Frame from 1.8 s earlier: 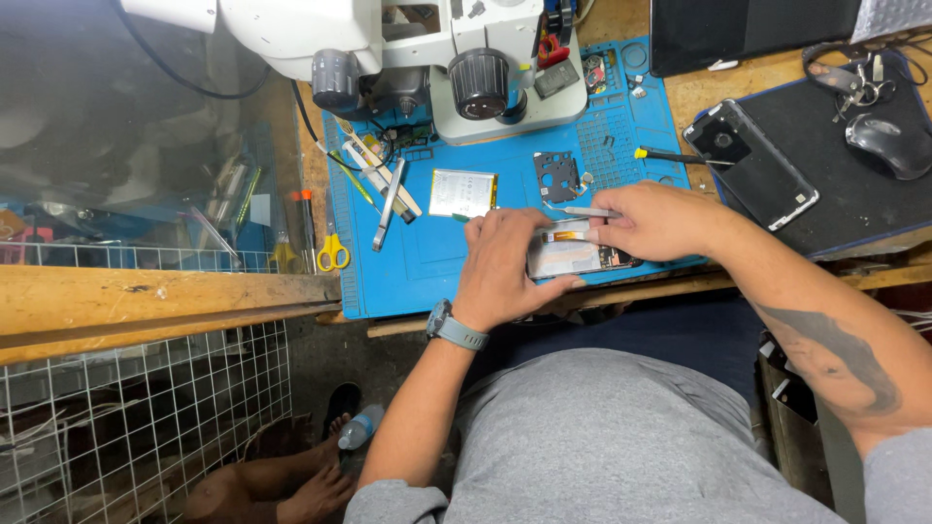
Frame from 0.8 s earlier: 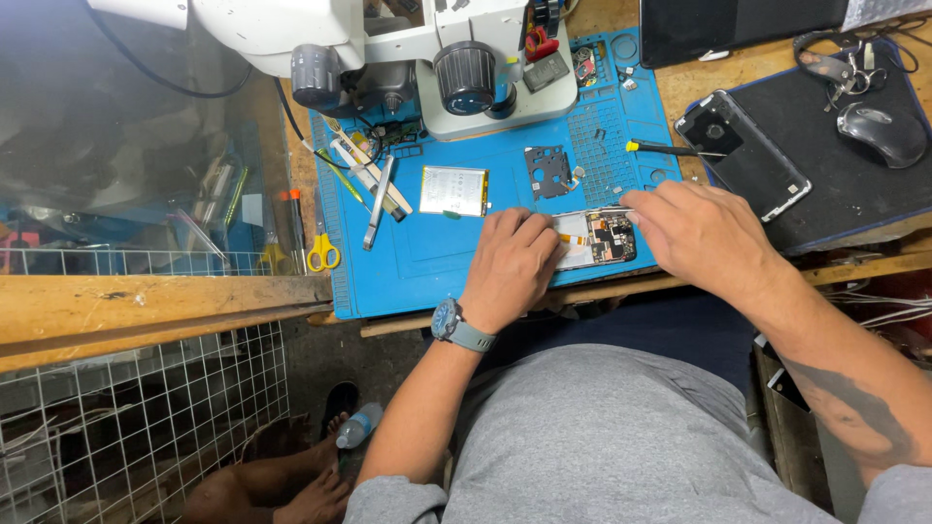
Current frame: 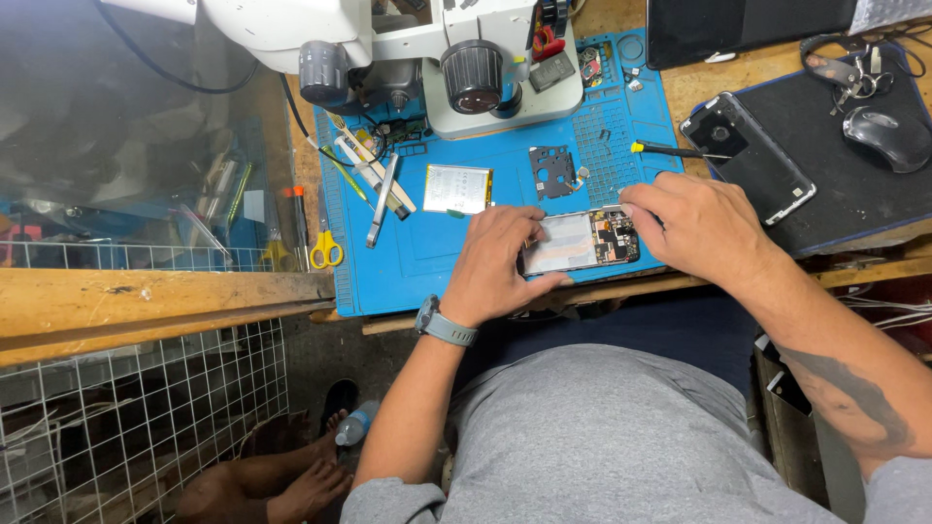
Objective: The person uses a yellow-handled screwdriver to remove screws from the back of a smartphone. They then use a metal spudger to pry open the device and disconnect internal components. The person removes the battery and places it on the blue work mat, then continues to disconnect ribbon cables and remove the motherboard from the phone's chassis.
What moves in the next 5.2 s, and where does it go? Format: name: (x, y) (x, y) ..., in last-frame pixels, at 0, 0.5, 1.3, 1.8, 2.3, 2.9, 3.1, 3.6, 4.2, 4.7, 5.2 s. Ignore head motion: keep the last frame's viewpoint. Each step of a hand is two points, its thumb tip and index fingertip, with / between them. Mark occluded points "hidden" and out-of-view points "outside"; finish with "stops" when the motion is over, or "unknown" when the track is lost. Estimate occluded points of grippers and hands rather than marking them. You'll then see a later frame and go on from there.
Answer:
metal tweezers: (619, 208) (610, 210) (608, 210) (606, 216) (565, 242) (571, 226) (599, 263) (555, 230) (581, 302) (555, 258) (531, 399)
left hand: (559, 280)/(537, 240) (561, 279)/(536, 239) (560, 277)/(533, 237) (561, 277)/(534, 245) (561, 278)/(532, 238) (560, 278)/(529, 237) (560, 276)/(527, 237) (560, 278)/(527, 237) (553, 273)/(527, 231) (537, 279)/(520, 242) (542, 278)/(513, 227)
right hand: (631, 210)/(628, 199) (617, 215)/(617, 203) (605, 214)/(603, 204) (600, 226)/(604, 212) (577, 238)/(554, 226) (589, 230)/(589, 225) (614, 264)/(615, 257) (575, 236)/(577, 226) (588, 309)/(595, 303) (570, 261)/(564, 251) (528, 403)/(559, 381)

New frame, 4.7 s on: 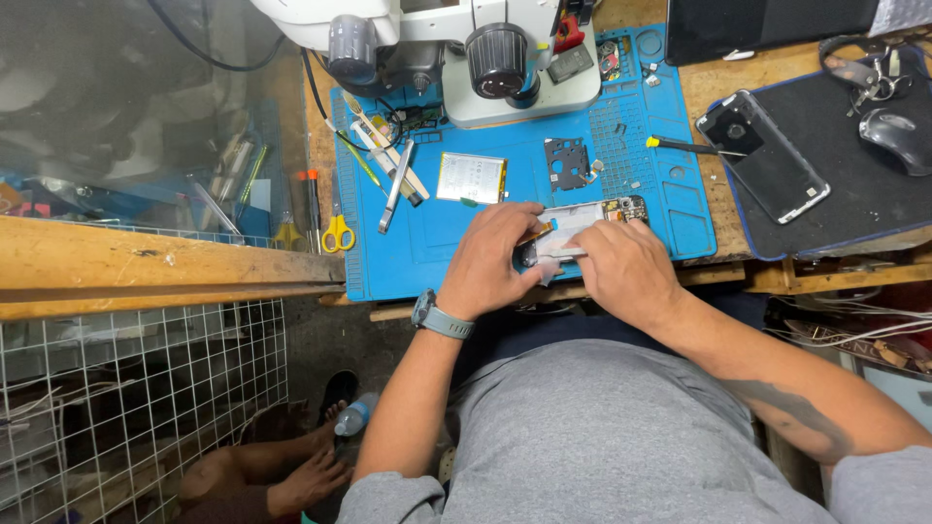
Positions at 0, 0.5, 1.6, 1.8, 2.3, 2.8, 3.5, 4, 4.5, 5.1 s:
metal tweezers: (568, 250) (537, 391) (664, 226) (641, 270) (575, 226) (577, 246) (618, 169) (605, 213) (591, 216) (610, 214)
left hand: (549, 270)/(534, 232) (554, 270)/(528, 216) (551, 269)/(535, 230) (561, 242)/(553, 213) (565, 247)/(542, 209) (572, 260)/(528, 205) (554, 242)/(547, 196) (555, 247)/(540, 197) (556, 223)/(562, 208) (552, 216)/(556, 208)
right hand: (582, 255)/(577, 244) (533, 395)/(566, 374) (667, 230)/(665, 229) (659, 290)/(656, 271) (596, 230)/(580, 202) (595, 229)/(579, 209) (625, 185)/(632, 173) (621, 228)/(625, 210) (610, 225)/(613, 216) (610, 234)/(622, 208)

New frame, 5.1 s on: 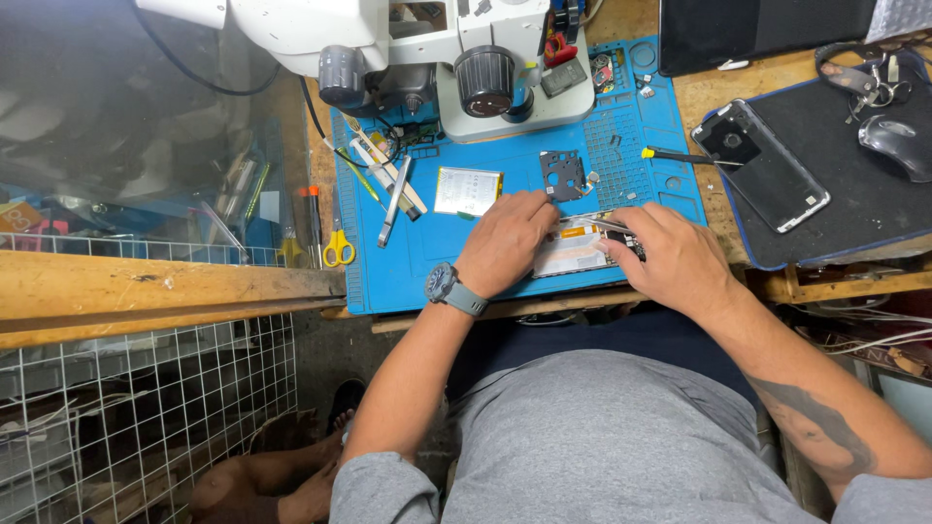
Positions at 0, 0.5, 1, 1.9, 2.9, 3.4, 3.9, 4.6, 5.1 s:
opened smartphone chassis: (581, 246) (580, 247) (581, 243) (601, 241) (561, 253) (578, 245) (558, 249) (557, 250) (571, 246)
metal tweezers: (606, 227) (590, 224) (611, 223) (639, 209) (553, 234) (586, 331) (546, 245) (569, 220) (598, 223)
left hand: (548, 230)/(551, 223) (526, 246)/(536, 235) (544, 262)/(547, 242) (578, 230)/(580, 223) (555, 282)/(535, 240) (552, 282)/(533, 241) (550, 282)/(528, 239) (550, 285)/(528, 216) (556, 281)/(530, 208)
right hand: (606, 247)/(618, 221) (590, 236)/(592, 212) (613, 235)/(606, 213) (627, 218)/(630, 203) (572, 237)/(567, 226) (601, 333)/(618, 324) (557, 249)/(556, 227) (564, 231)/(567, 222) (610, 236)/(616, 224)

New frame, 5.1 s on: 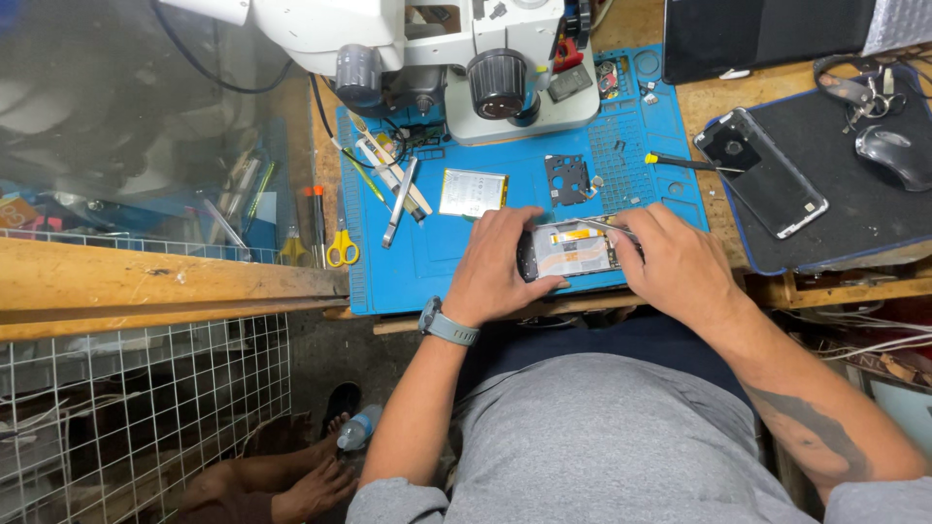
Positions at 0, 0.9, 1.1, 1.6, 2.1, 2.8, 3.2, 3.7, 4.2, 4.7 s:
metal tweezers: (606, 227) (598, 240) (598, 240) (604, 237) (615, 236) (615, 266) (611, 265) (614, 231) (585, 231) (591, 234)
left hand: (563, 284)/(540, 210) (547, 244)/(548, 219) (550, 241)/(552, 232) (548, 234)/(551, 232) (583, 244)/(576, 201) (556, 255)/(552, 224) (549, 262)/(561, 255) (531, 267)/(536, 253) (505, 346)/(499, 345) (544, 250)/(547, 230)
right hand: (617, 240)/(624, 229) (599, 244)/(606, 236) (601, 245)/(606, 238) (609, 243)/(616, 235) (623, 241)/(625, 231) (614, 273)/(618, 260) (614, 271)/(617, 258) (631, 239)/(627, 226) (599, 240)/(603, 230) (594, 239)/(599, 232)

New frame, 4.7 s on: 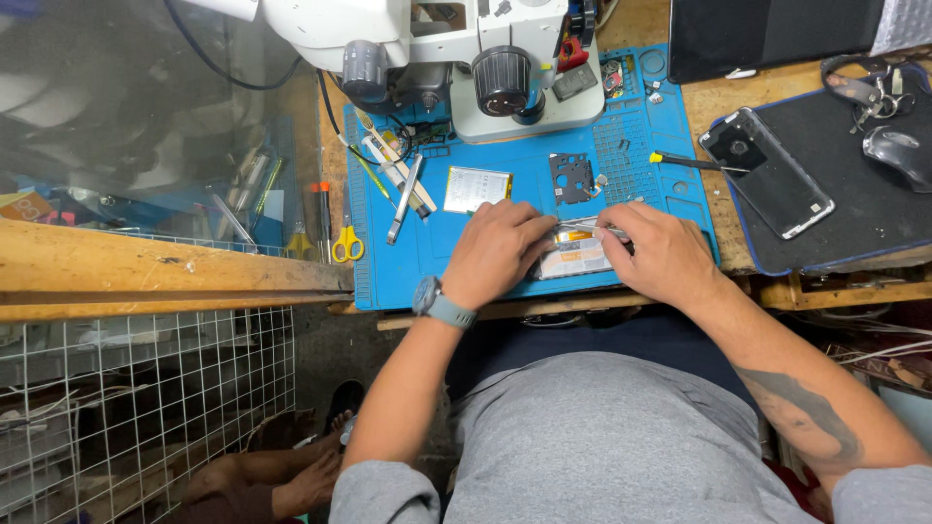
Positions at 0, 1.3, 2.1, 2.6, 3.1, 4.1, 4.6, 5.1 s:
opened smartphone chassis: (580, 249) (585, 244) (582, 247) (584, 243) (586, 245) (583, 245) (594, 239) (604, 237)
metal tweezers: (597, 230) (603, 218) (582, 230) (611, 217) (614, 218) (625, 219) (631, 234) (642, 187)
left hand: (550, 245)/(553, 225) (540, 231)/(542, 225) (539, 235)/(546, 235) (538, 230)/(534, 225) (540, 235)/(554, 230) (554, 321)/(539, 332) (564, 275)/(546, 237) (587, 239)/(574, 224)
right hand: (600, 235)/(605, 228) (588, 244)/(604, 200) (601, 239)/(600, 228) (600, 250)/(617, 213) (600, 257)/(619, 209) (621, 235)/(630, 209) (652, 248)/(652, 231) (657, 199)/(662, 180)

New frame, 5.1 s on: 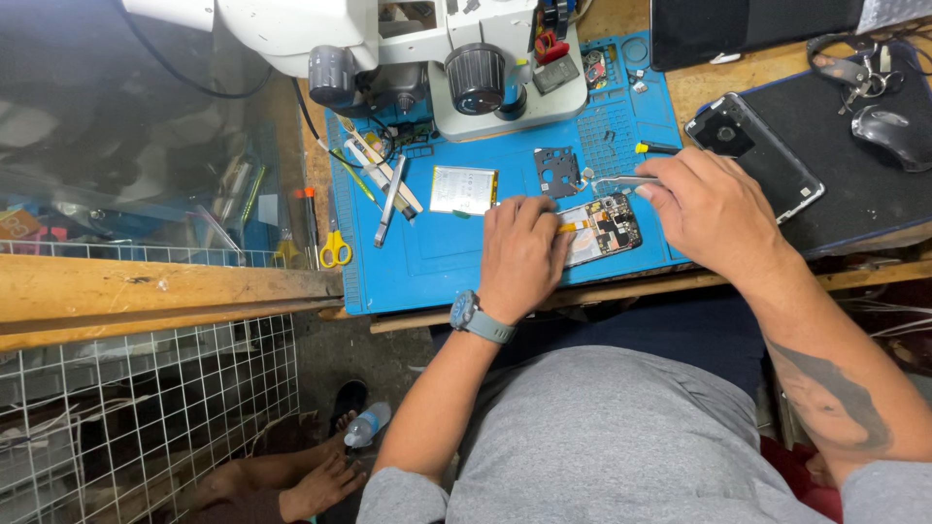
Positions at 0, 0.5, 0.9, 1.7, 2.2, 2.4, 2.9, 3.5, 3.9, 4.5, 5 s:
opened smartphone chassis: (588, 233) (578, 241) (575, 242) (576, 239) (565, 238) (578, 234) (578, 233) (567, 235) (571, 235) (574, 236) (580, 237)
metal tweezers: (623, 180) (576, 230) (566, 232) (601, 239) (560, 241) (560, 309) (617, 298) (567, 248) (571, 251) (585, 252) (595, 257)
translucent adhesive film: (582, 245) (582, 245) (560, 250) (565, 250) (549, 249) (547, 305) hidden hidden hidden hidden hidden
left hand: (572, 236)/(558, 222) (566, 278)/(534, 250) (563, 277)/(530, 249) (564, 277)/(525, 259) (561, 275)/(524, 257) (561, 273)/(524, 257) (558, 279)/(536, 199) (545, 281)/(507, 203) (552, 275)/(526, 231) (530, 269)/(548, 246) (541, 257)/(545, 245)
right hand: (639, 192)/(642, 173) (595, 227)/(562, 224) (585, 219)/(564, 217) (597, 266)/(595, 234) (580, 238)/(577, 235) (584, 310)/(577, 304) (637, 329)/(628, 289) (583, 261)/(580, 239) (581, 261)/(579, 247) (598, 261)/(605, 251) (594, 270)/(597, 247)

